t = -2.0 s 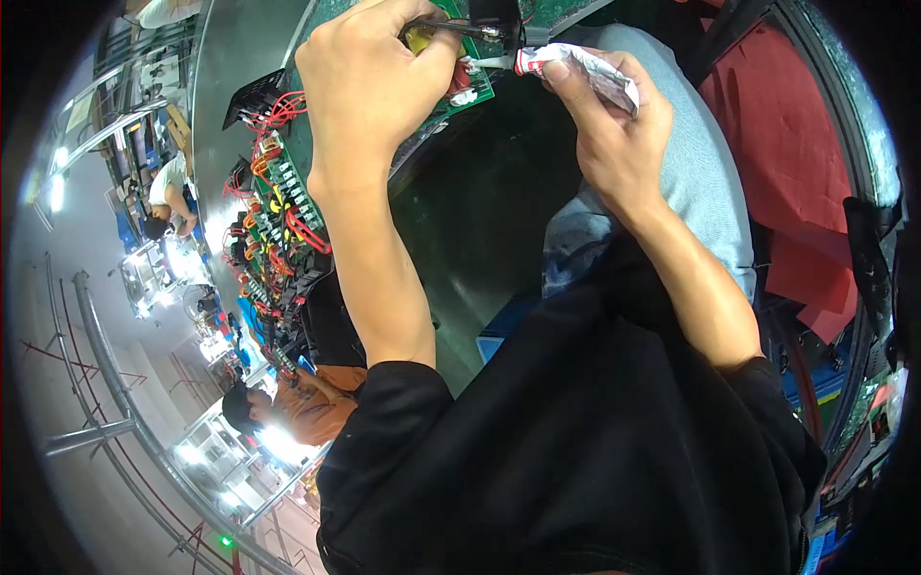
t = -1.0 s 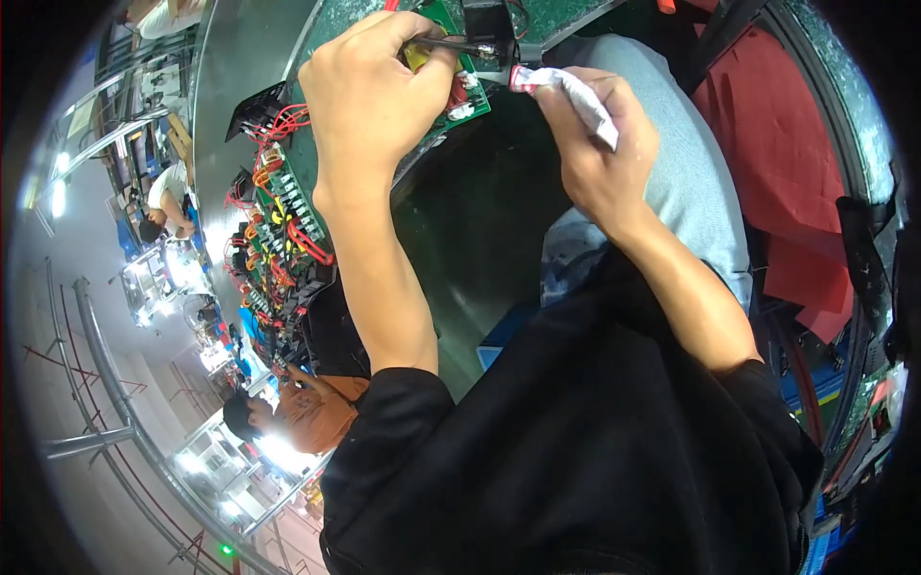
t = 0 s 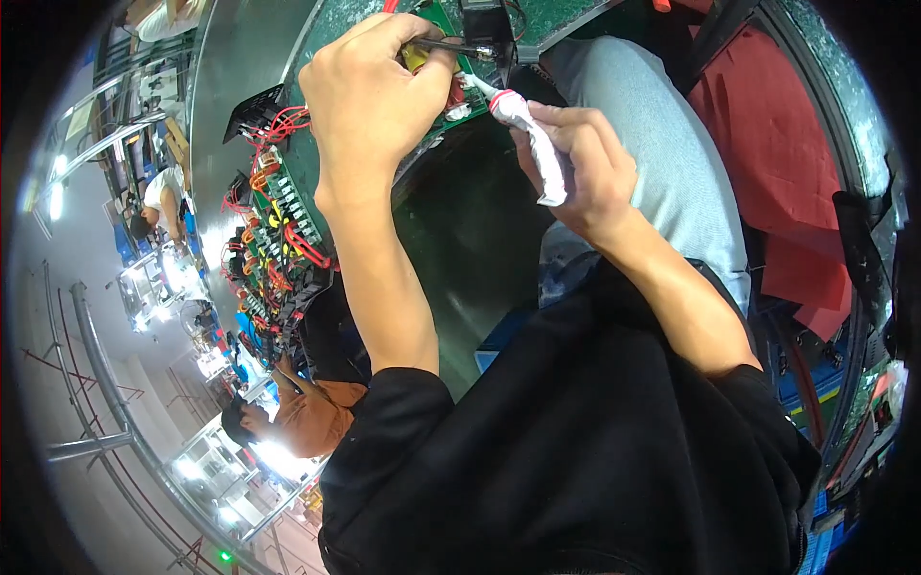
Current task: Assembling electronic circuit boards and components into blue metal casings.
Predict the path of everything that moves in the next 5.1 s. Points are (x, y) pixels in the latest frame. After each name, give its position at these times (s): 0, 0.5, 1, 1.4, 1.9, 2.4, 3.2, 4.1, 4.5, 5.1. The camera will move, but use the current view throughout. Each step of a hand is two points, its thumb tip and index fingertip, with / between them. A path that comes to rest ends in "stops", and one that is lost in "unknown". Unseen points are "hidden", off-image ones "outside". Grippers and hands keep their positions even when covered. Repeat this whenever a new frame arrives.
white glue tube: (530, 132) (608, 140) hidden hidden hidden hidden hidden hidden hidden hidden
green circuit board with red wires and black end panels: (446, 81) (449, 71) (420, 51) (420, 51) (458, 69) (411, 67) (258, 342) (281, 325) stops
left hand: (440, 44)/(434, 31) (441, 41)/(433, 34) (412, 142)/(369, 117) (420, 269)/(420, 269) (305, 96)/(270, 66) (263, 107)/(250, 107) (213, 326)/(208, 324) (236, 297)/(226, 295) (296, 351)/(295, 368) (173, 518)/(171, 515)
right hand: (524, 134)/(553, 134) (607, 140)/(633, 128) unknown

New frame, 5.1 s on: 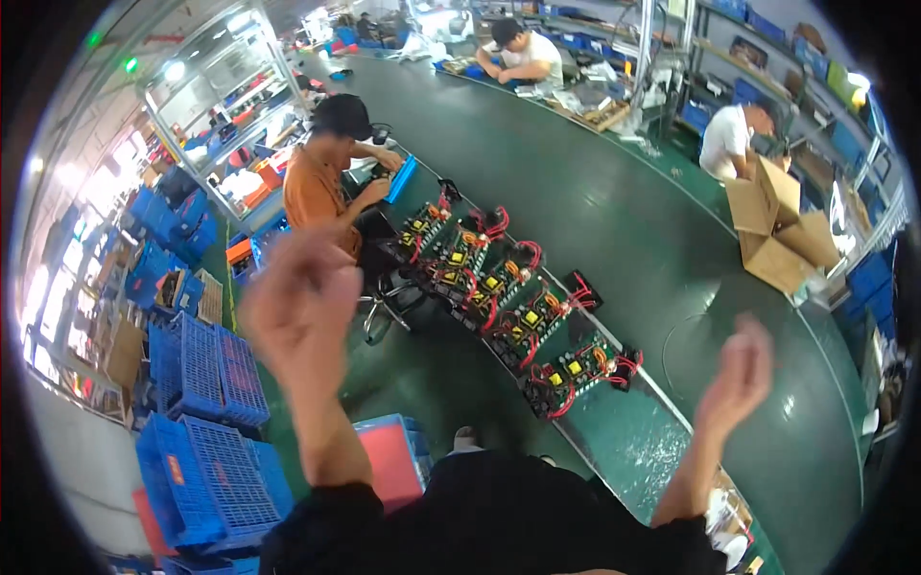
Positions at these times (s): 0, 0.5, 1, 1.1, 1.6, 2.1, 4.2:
left hand: (359, 283)/(349, 258) (262, 426)/(219, 393) (492, 452)/(503, 392) (497, 438)/(508, 385) (527, 359)/(540, 333) (349, 380)/(346, 374) (285, 259)/(287, 267)
right hand: (739, 353)/(744, 333) (717, 280)/(723, 232) (677, 169)/(687, 113) (680, 166)/(688, 107) (802, 221)/(812, 159) (780, 273)/(797, 209) (288, 215)/(303, 221)

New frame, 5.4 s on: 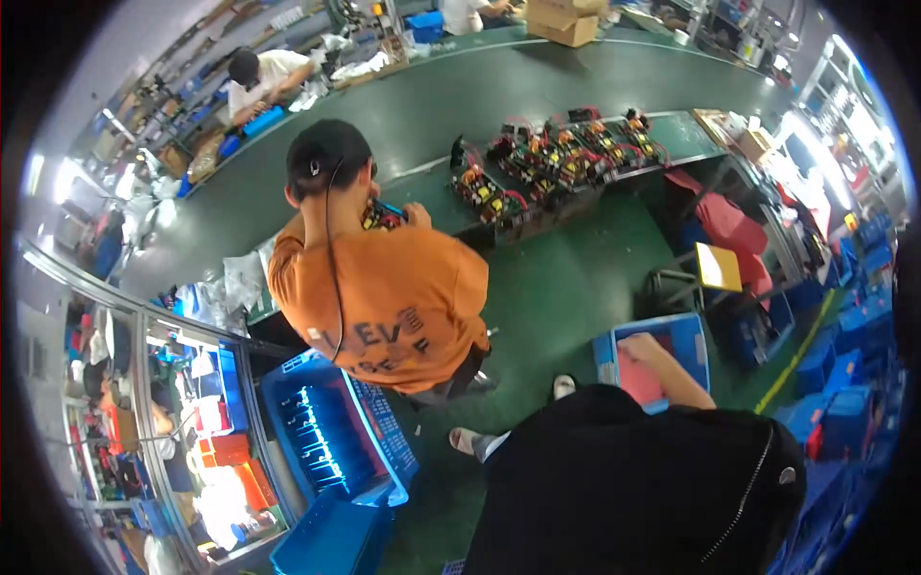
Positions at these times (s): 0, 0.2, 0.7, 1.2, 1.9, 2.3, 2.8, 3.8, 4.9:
blue metal casing: (334, 535) (398, 483) (665, 205) (688, 126) (675, 106) (669, 123) (634, 149) (641, 136) (642, 151)
green circuit board with red wires, socket panel and fans: (640, 144) (640, 144) (640, 144) (640, 144) (640, 144) (640, 144) (640, 144) (651, 143) (694, 153)
left hand: outside/(309, 572) (336, 550)/(314, 543) (613, 195)/(612, 199) (645, 106)/(641, 78) (656, 94)/(636, 93) (635, 129)/(620, 141) (619, 185)/(614, 193) (627, 162)/(621, 167) (628, 159)/(617, 171)
right hand: (623, 342)/(623, 348) (560, 318)/(555, 325) (699, 231)/(686, 230) (727, 161)/(719, 160) (695, 112)/(682, 117) (671, 122)/(663, 133) (646, 162)/(635, 171) (674, 156)/(672, 157) (724, 165)/(714, 165)

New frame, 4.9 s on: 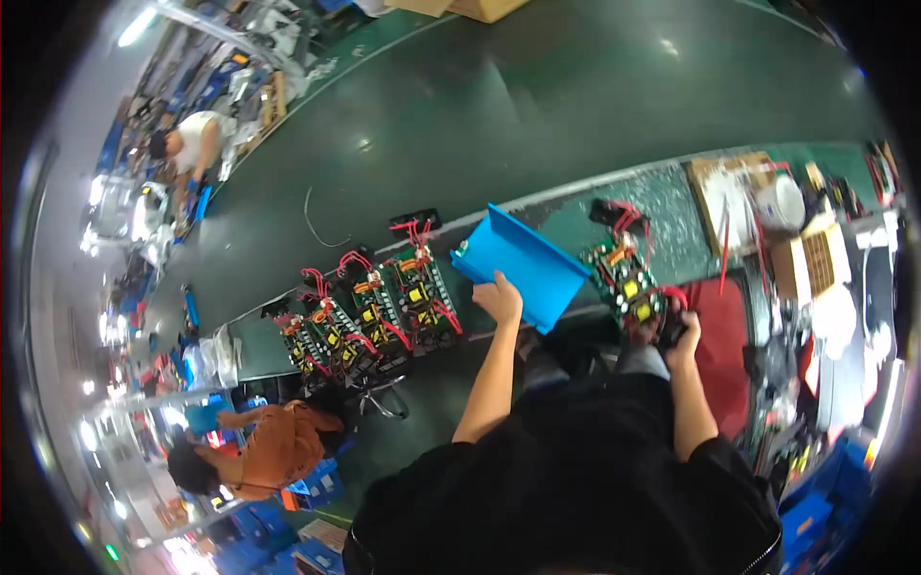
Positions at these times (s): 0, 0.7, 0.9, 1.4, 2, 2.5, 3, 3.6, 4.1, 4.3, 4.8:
green circuit board with red wires, socket panel and fans: (626, 282) (644, 280) (639, 282) (627, 274) (639, 281) (634, 283) (610, 325) (606, 325) (604, 334) stops
left hand: (503, 269)/(488, 283) (608, 354)/(607, 354) (600, 351)/(599, 349) (576, 326)/(570, 329) (624, 220)/(607, 198) (628, 215)/(619, 217) (530, 251)/(556, 240) (532, 276)/(542, 251) (543, 284)/(550, 249) (539, 292)/(544, 252) (538, 289)/(541, 261)
right hand: (689, 308)/(676, 294) (718, 307)/(704, 296) (712, 310)/(693, 298) (687, 322)/(673, 302) (695, 326)/(681, 304) (690, 334)/(679, 300) (668, 376)/(658, 340) (665, 376)/(654, 346) (654, 384)/(651, 347) (652, 383)/(648, 348) (647, 382)/(640, 342)

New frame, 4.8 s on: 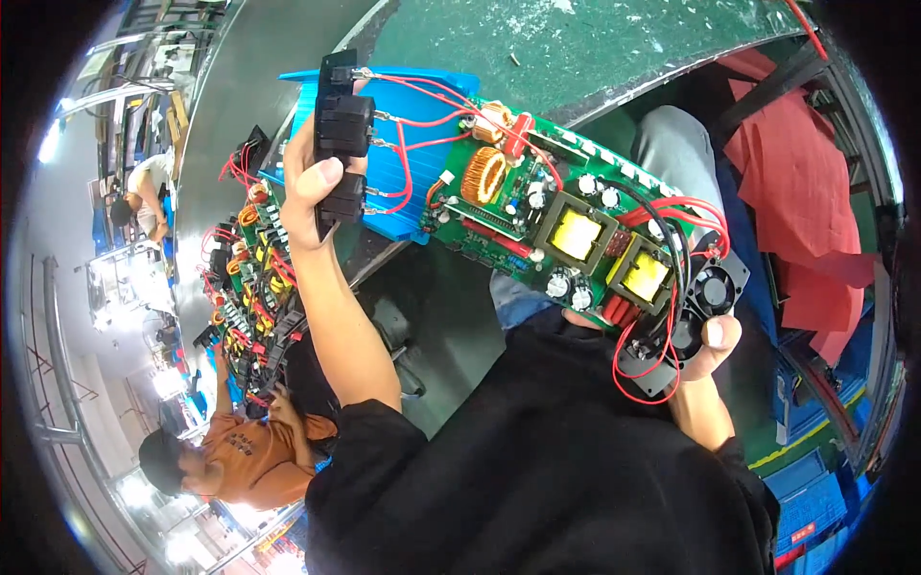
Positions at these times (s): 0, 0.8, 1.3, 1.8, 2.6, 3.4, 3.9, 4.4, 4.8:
blue metal casing: (386, 151) (386, 151) (386, 151) (375, 146) (393, 141) (408, 155) (394, 204) (400, 199) (401, 185)
green circuit board with red wires, socket panel and fans: (561, 218) (565, 218) (566, 184) (549, 140) (567, 140) (585, 152) (578, 205) (585, 199) (577, 171)
left hand: (327, 163)/(356, 112) (333, 162)/(362, 85) (337, 154)/(371, 82) (287, 121)/(264, 137) (302, 146)/(298, 159) (298, 147)/(301, 160) (297, 166)/(299, 176) stops
right hand: (710, 328)/(676, 232) (716, 328)/(702, 231) (745, 270)/(698, 197) (752, 178)/(692, 115) (760, 174)/(707, 132) (770, 179)/(700, 117) (773, 261)/(709, 176) (778, 224)/(712, 149) (767, 179)/(682, 112)

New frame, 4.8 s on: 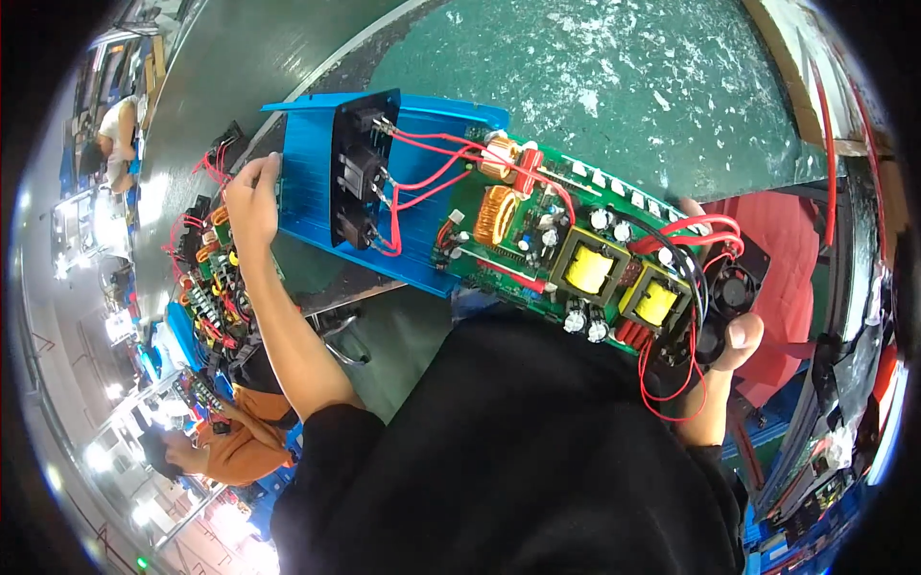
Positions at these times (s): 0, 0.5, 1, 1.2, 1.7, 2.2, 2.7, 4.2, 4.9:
blue metal casing: (381, 184) (388, 170) (386, 167) (391, 171) (386, 173) (378, 161) (367, 171) (386, 161) (380, 169)
green circuit board with red wires, socket panel and fans: (571, 252) (588, 227) (590, 227) (592, 241) (575, 240) (575, 216) (580, 201) (580, 201) (572, 212)
left hand: (277, 158)/(278, 164) (279, 146)/(282, 151) (276, 142)/(280, 146) (276, 145)/(280, 149) (278, 147)/(280, 151) (254, 154)/(257, 152) (465, 260)/(443, 252) (543, 272)/(474, 259) (308, 193)/(276, 170)
right hand: (737, 327)/(687, 211) (757, 283)/(722, 202) (763, 291)/(717, 190) (760, 305)/(709, 200) (733, 307)/(703, 210) (758, 275)/(717, 194) (765, 259)/(730, 197) (757, 253)/(708, 189) (740, 257)/(701, 188)

